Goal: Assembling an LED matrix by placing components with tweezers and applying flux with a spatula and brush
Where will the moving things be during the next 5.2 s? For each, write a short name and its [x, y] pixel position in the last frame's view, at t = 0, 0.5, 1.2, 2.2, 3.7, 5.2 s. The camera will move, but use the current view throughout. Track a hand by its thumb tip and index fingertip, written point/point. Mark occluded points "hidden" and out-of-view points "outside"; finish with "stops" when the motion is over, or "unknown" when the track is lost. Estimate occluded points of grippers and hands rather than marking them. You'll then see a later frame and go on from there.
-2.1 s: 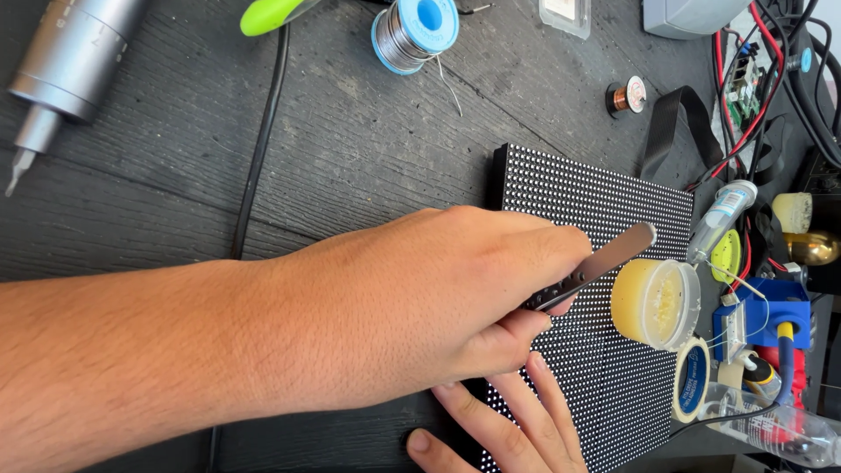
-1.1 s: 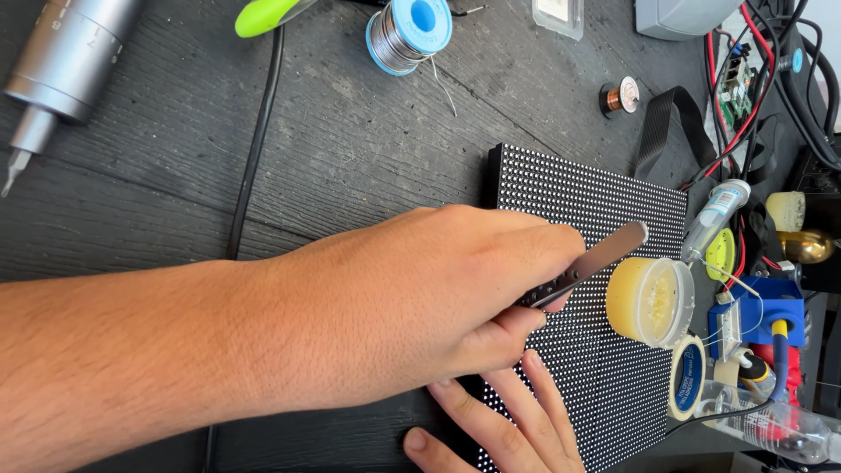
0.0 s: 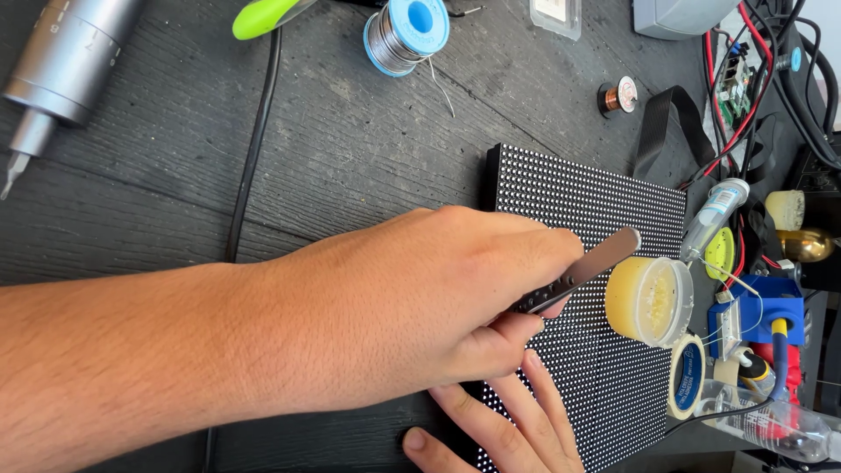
metal tweezers: [565, 282] [567, 281] [570, 286] [575, 306] stops
left hand: [546, 307]/[515, 300] [542, 306]/[524, 299] [543, 305]/[531, 301] [526, 331]/[522, 323] stops
right hand: [428, 438]/[435, 394] [428, 440]/[417, 409] [429, 442]/[436, 394] [432, 445]/[444, 393] stops

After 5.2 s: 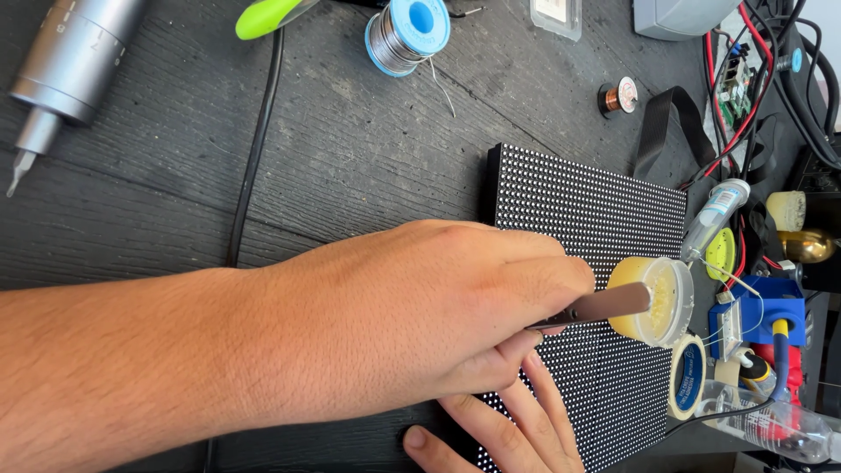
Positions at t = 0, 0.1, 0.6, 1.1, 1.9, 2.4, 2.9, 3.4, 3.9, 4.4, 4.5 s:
metal tweezers: [576, 311] [576, 308] [575, 309] [575, 308] [574, 311] [572, 307] [574, 314] [584, 340] [590, 357] [589, 345] [587, 344]
left hand: [523, 327]/[523, 327] [526, 328]/[532, 324] [523, 330]/[526, 325] [521, 332]/[533, 325] [520, 329]/[529, 327] [523, 330]/[522, 324] [521, 326]/[530, 324] [525, 352]/[518, 342] [517, 366]/[532, 355] [532, 358]/[524, 348] [538, 359]/[525, 348]
right hand: [431, 444]/[444, 396] [436, 444]/[435, 403] [432, 445]/[442, 397] [435, 441]/[428, 411] [433, 435]/[432, 405] [432, 438]/[428, 408] [435, 443]/[438, 399] [436, 447]/[443, 390] stops

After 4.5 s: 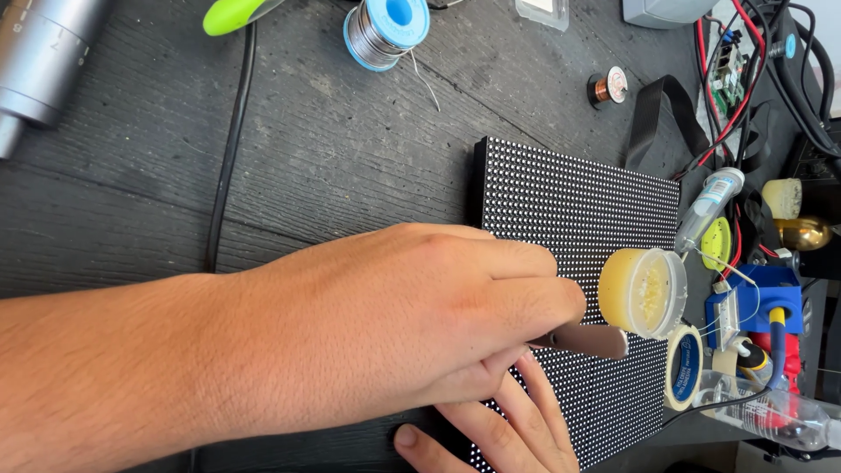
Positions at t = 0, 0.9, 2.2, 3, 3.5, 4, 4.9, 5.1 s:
metal tweezers: [570, 338] [564, 318] [555, 305] [551, 293] [549, 292] [547, 293] [551, 297] [552, 302]
left hand: [521, 354]/[509, 343] [497, 342]/[510, 329] [516, 332]/[509, 328] [535, 314]/[526, 316] [544, 308]/[531, 308] [534, 312]/[541, 308] [544, 311]/[524, 315] [543, 320]/[549, 316]
right hand: [426, 441]/[435, 391] [419, 436]/[434, 392] [420, 435]/[414, 410] [420, 441]/[404, 420] [419, 433]/[402, 425] [418, 435]/[401, 428] [418, 433]/[402, 421] [417, 432]/[406, 416]

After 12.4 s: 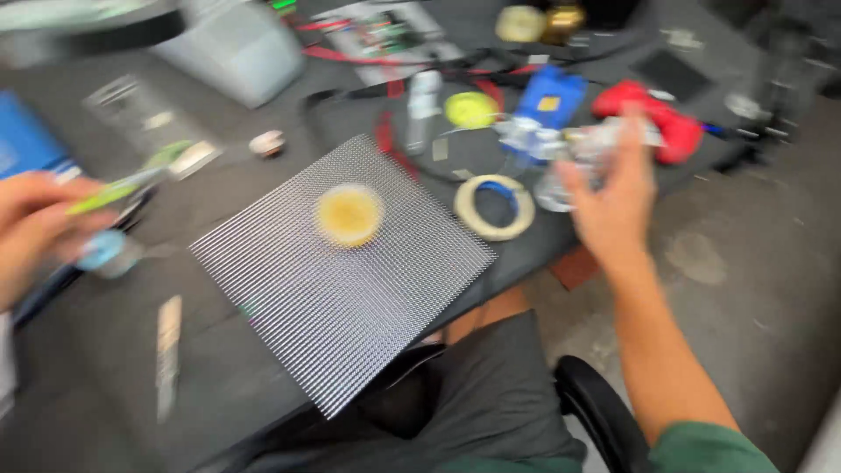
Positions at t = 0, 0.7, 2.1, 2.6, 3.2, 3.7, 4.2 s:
green toothbrush: [121, 189] [162, 308] [157, 301] [167, 300] [190, 310] [184, 307] [167, 300]
clear plastic spray bottle: [591, 155] hidden [223, 380] [277, 355] stops
left hand: [94, 214]/[121, 208] [163, 272]/[115, 300] [125, 265]/[96, 293] [139, 265]/[116, 287] [156, 267]/[137, 288] [150, 257]/[131, 282] [150, 258]/[118, 287]
right hand: [563, 168]/[622, 113] outside [223, 405]/[182, 365] [288, 425]/[233, 334] [291, 423]/[237, 333] stops

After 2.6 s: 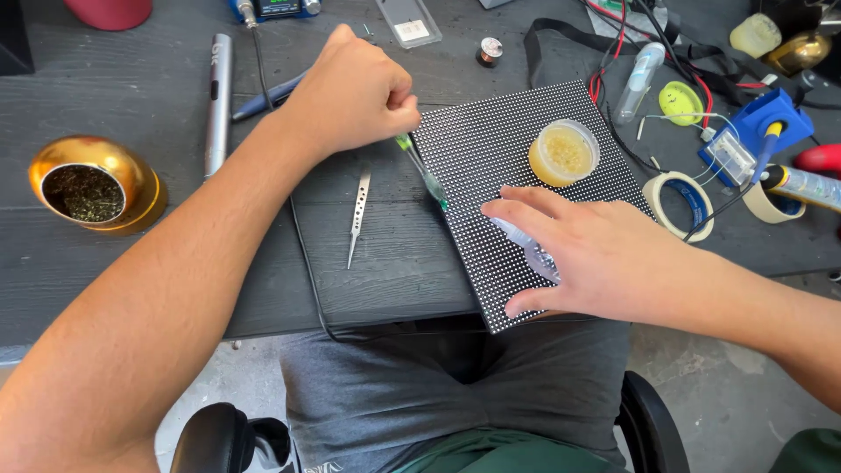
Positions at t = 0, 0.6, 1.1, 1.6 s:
green toothbrush: [410, 152] [423, 172] [426, 166] [414, 151]
left hand: [404, 107]/[377, 118] [415, 116]/[393, 128] [422, 103]/[396, 119] [417, 104]/[385, 118]

